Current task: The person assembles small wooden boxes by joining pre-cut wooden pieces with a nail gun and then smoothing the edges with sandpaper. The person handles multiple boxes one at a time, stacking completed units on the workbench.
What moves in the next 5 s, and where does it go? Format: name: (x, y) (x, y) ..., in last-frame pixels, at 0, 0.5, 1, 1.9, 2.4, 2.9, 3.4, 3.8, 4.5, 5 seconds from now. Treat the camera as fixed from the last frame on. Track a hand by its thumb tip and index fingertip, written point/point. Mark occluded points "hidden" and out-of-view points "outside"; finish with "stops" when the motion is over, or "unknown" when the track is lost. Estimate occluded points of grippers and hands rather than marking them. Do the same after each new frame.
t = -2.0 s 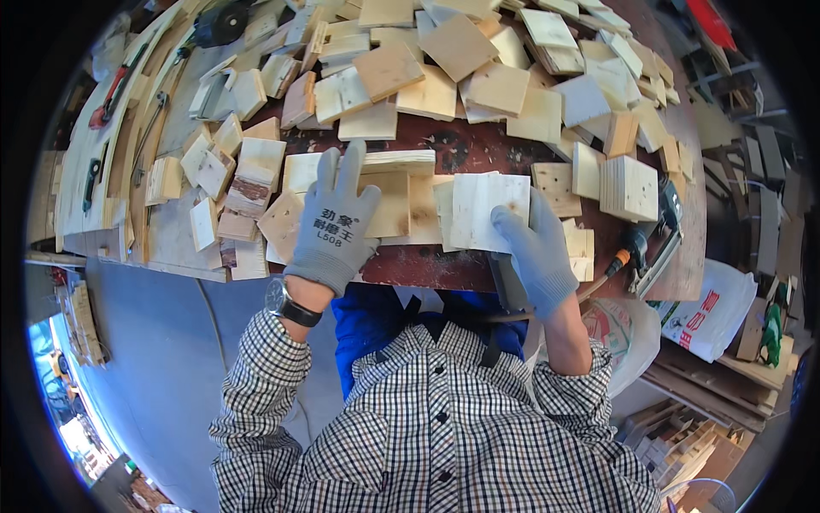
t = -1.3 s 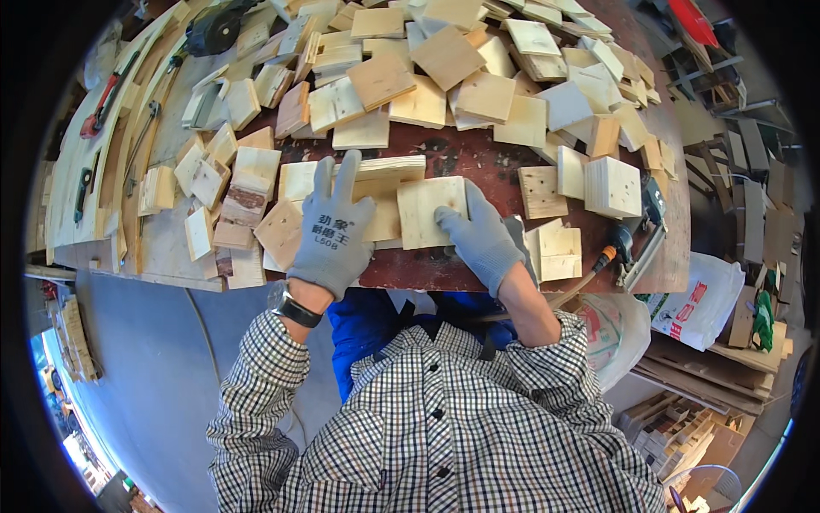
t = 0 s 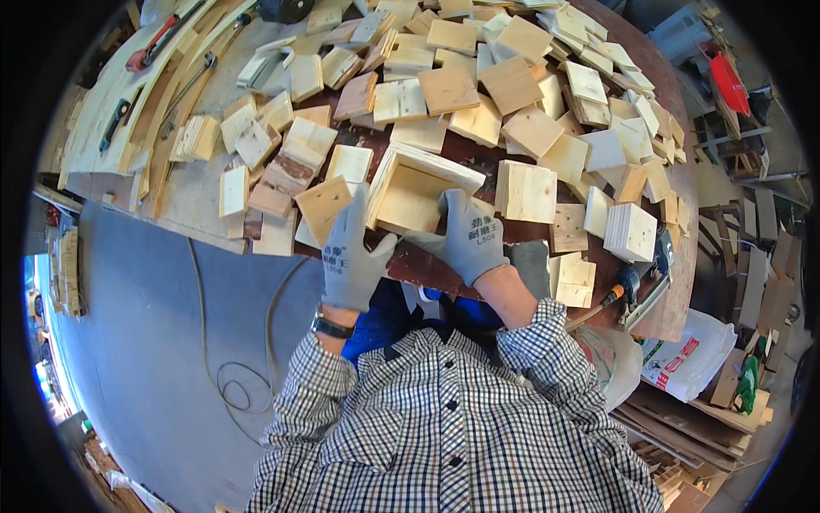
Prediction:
blue pneumatic nail gun: (647, 269) (647, 269) (647, 269) (647, 269) (647, 269) (647, 269) (645, 264) (647, 261) (676, 288) (496, 218)
left hand: (396, 237)/(362, 188) (411, 244)/(374, 191) (417, 244)/(375, 190) (400, 245)/(367, 206) (403, 257)/(406, 233) (400, 241)/(403, 217) (396, 239)/(398, 215) (406, 243)/(405, 218) (418, 243)/(419, 219) (420, 243)/(421, 220)
right hand: (410, 236)/(445, 208) (425, 245)/(463, 197) (428, 244)/(450, 205) (431, 247)/(450, 205) (430, 249)/(448, 206) (426, 251)/(455, 216) (632, 262)/(648, 267) (624, 256)/(644, 258) (689, 313)/(666, 316) (480, 232)/(493, 239)

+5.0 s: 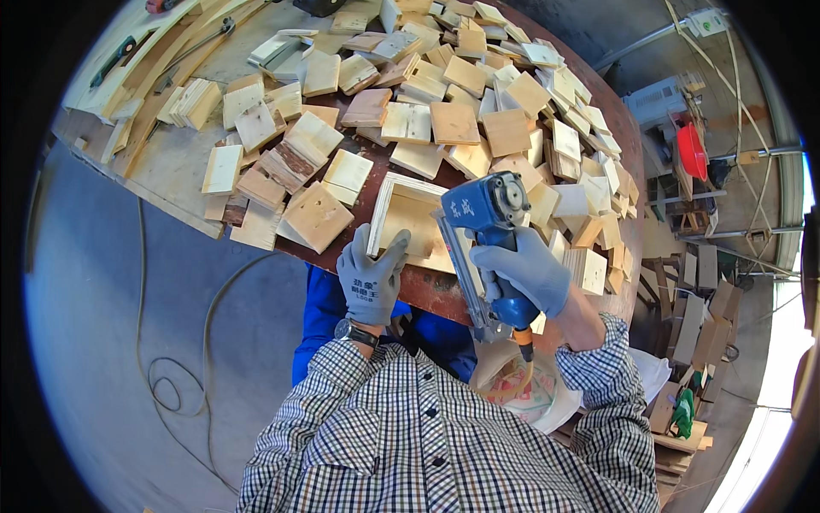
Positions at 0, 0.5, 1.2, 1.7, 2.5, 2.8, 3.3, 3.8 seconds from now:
blue pneumatic nail gun: (489, 244) (481, 246) (485, 245) (459, 254) (452, 257) stops
tan wooden square: (410, 224) (409, 228) (408, 226) (400, 215) (396, 214) (396, 214) (396, 212) hidden
left hand: (397, 258)/(405, 237) (393, 262)/(404, 238) (393, 258)/(402, 235) (399, 256)/(388, 228) (387, 256)/(368, 221) (397, 258)/(367, 221) (390, 258)/(370, 226) (380, 253)/(360, 225)
right hand: (475, 254)/(481, 262) (465, 263)/(470, 267) (468, 255)/(468, 256) (445, 278)/(448, 273) (438, 287)/(438, 286) (442, 281)/(441, 280) (441, 280)/(437, 278) (428, 281)/(422, 272)

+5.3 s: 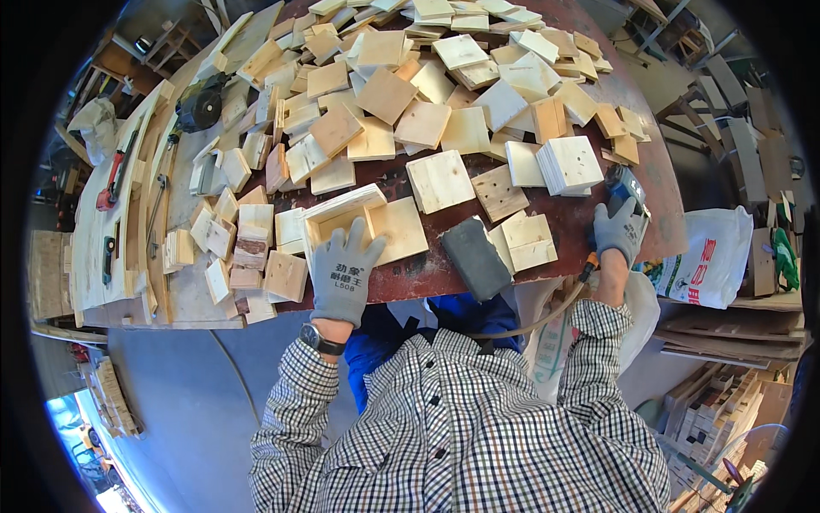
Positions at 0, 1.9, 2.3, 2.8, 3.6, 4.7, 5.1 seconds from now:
whitish wooden square with small knots: (441, 180) (416, 220) (360, 233) (361, 236) (353, 237) stops
left hand: (361, 264)/(378, 240) (367, 276)/(317, 253) (366, 283)/(317, 254) (360, 280)/(317, 257) (357, 274)/(316, 248) stops
right hand: (602, 207)/(641, 195) (403, 247)/(427, 203) (343, 264)/(383, 197) (385, 262)/(373, 221) (378, 264)/(364, 226) (373, 257)/(363, 222) (373, 257)/(363, 226)

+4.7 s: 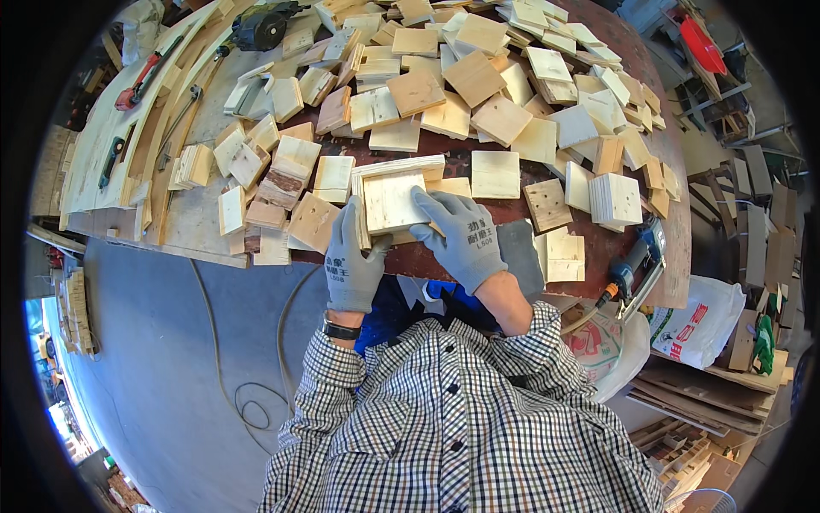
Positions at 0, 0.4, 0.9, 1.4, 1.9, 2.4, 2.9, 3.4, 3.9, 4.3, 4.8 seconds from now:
whitish wooden square with small knots: (395, 203) (394, 201) (393, 199) (524, 152) (546, 159) (552, 177) stops
pale yellow wooden square: hidden hidden hidden (393, 202) (390, 204) (391, 205) (388, 206) (375, 208) (377, 202) (394, 202) (395, 203)
left hand: (388, 238)/(353, 199) (394, 241)/(353, 200) (394, 235)/(353, 201) (393, 235)/(353, 201) (390, 238)/(348, 196) (387, 241)/(370, 212) (389, 240)/(369, 211) (371, 246)/(349, 219) (366, 240)/(347, 215) (386, 237)/(373, 201) (406, 234)/(391, 208)
right hand: (416, 229)/(417, 191) (415, 229)/(415, 195) (418, 224)/(421, 191) (546, 183)/(532, 176) (568, 183)/(555, 182) (514, 205)/(533, 178) (409, 240)/(422, 198) (404, 239)/(414, 210) (409, 247)/(430, 206) (639, 257)/(663, 253) (625, 248)/(654, 245)

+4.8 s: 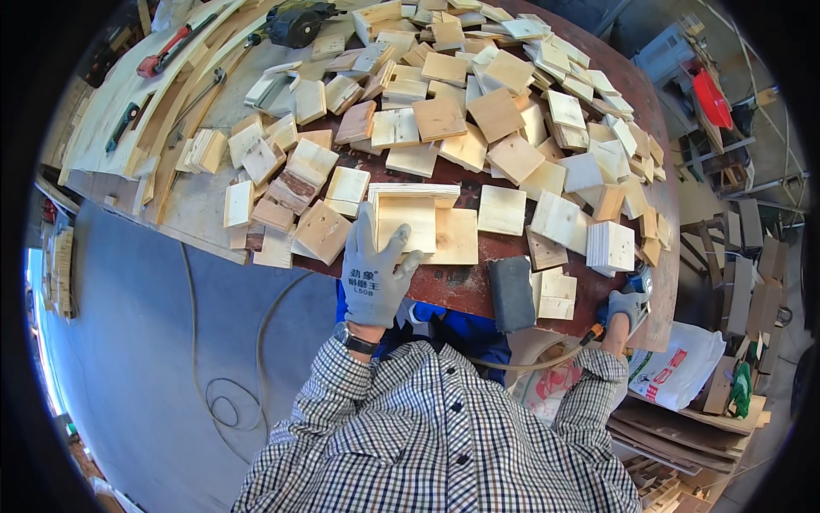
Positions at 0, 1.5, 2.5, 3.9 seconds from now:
blue pneumatic nail gun: (630, 292) (483, 217) (479, 216) (445, 236)
left hand: (413, 255)/(402, 227) (420, 251)/(412, 225) (419, 253)/(408, 225) (424, 251)/(370, 211)
right hand: (614, 292)/(642, 290) (470, 223)/(475, 227) (465, 230)/(467, 227) (431, 259)/(438, 248)

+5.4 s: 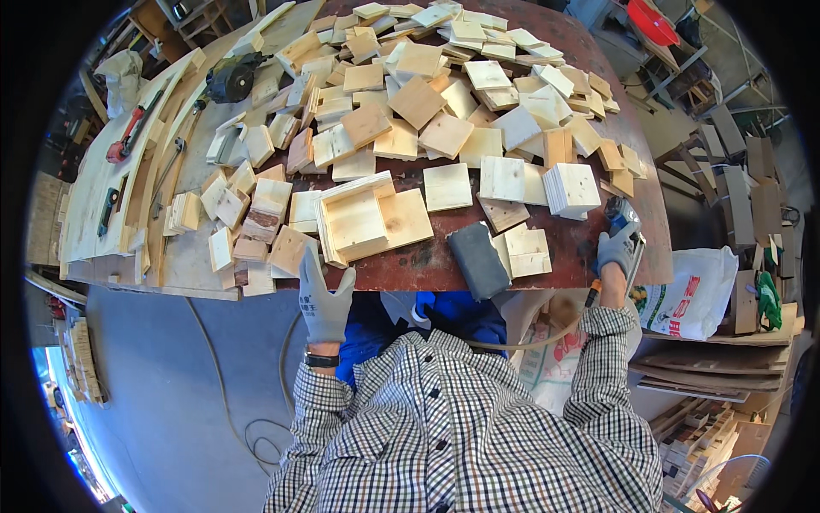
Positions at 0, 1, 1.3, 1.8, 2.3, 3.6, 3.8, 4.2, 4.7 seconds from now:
whitish wooden square with small knots: (502, 178) (502, 178) (505, 178) (460, 188) (467, 193) (354, 217) stops
left hand: (350, 270)/(308, 243) (353, 286)/(317, 260) (353, 287)/(315, 260) (347, 288)/(312, 263) (344, 296)/(315, 271) (341, 240)/(318, 217) (340, 238)/(317, 212) (348, 245)/(323, 210) (347, 253)/(348, 188)
right hand: (603, 235)/(637, 223) (540, 210)/(552, 189) (500, 205)/(503, 152) (463, 210)/(454, 160) (464, 217)/(461, 167) (371, 243)/(386, 202) (367, 244)/(380, 199) (369, 250)/(383, 207) (366, 254)/(376, 217)

